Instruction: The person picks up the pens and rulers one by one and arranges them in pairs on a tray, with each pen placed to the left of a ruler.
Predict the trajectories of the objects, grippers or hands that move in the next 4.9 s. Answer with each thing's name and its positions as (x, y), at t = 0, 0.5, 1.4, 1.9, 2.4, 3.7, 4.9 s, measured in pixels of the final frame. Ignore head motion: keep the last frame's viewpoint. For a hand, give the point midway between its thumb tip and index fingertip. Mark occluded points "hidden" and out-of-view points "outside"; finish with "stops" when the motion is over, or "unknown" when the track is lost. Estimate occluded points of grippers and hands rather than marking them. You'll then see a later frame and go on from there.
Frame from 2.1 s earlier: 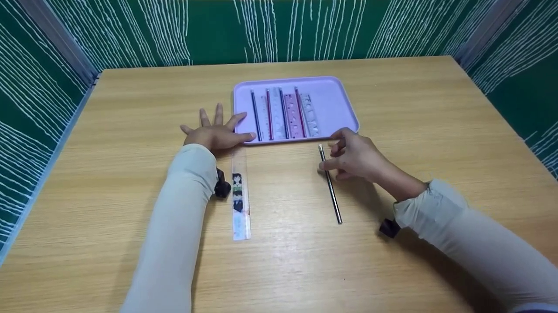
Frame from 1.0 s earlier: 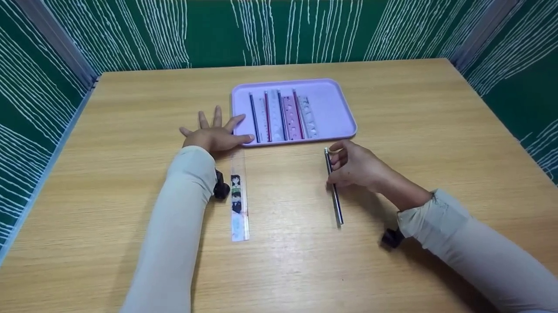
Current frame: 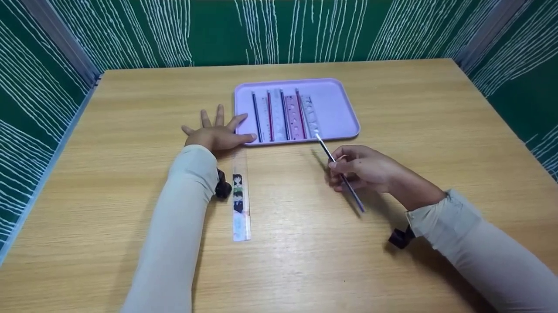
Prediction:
dark striped pencil: (340, 173) (339, 155) (339, 139) (332, 124) (327, 110) (323, 108) (317, 114)
right hand: (341, 164) (345, 145) (347, 133) (341, 122) (337, 108) (333, 107) (328, 115)

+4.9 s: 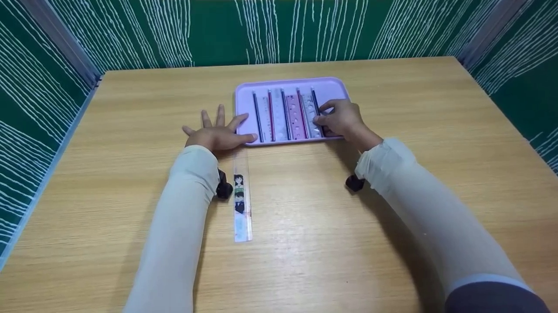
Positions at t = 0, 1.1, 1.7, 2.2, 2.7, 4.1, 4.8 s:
clear ruler with cartoon characters: (242, 194) (242, 194) (242, 194) (242, 194) (242, 194) (247, 197) (252, 208)
right hand: (329, 114) (338, 104) (304, 122) (286, 141) (269, 151) (253, 170) (268, 172)

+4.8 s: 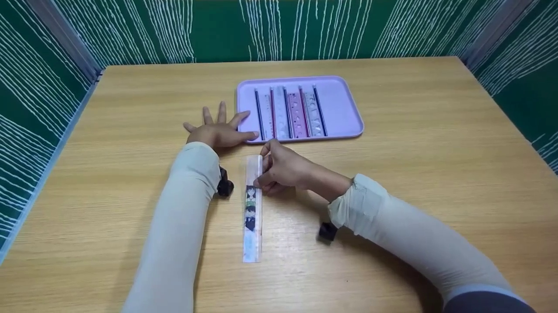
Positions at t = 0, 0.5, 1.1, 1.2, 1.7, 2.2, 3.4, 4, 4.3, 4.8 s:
clear ruler with cartoon characters: (253, 206) (264, 196) (279, 181) (279, 179) (286, 161) (300, 144) (329, 109) (332, 98) (337, 94) (330, 107)
right hand: (270, 170) (276, 157) (288, 147) (290, 147) (297, 153) (312, 144) (342, 117) (347, 102) (351, 97) (347, 109)

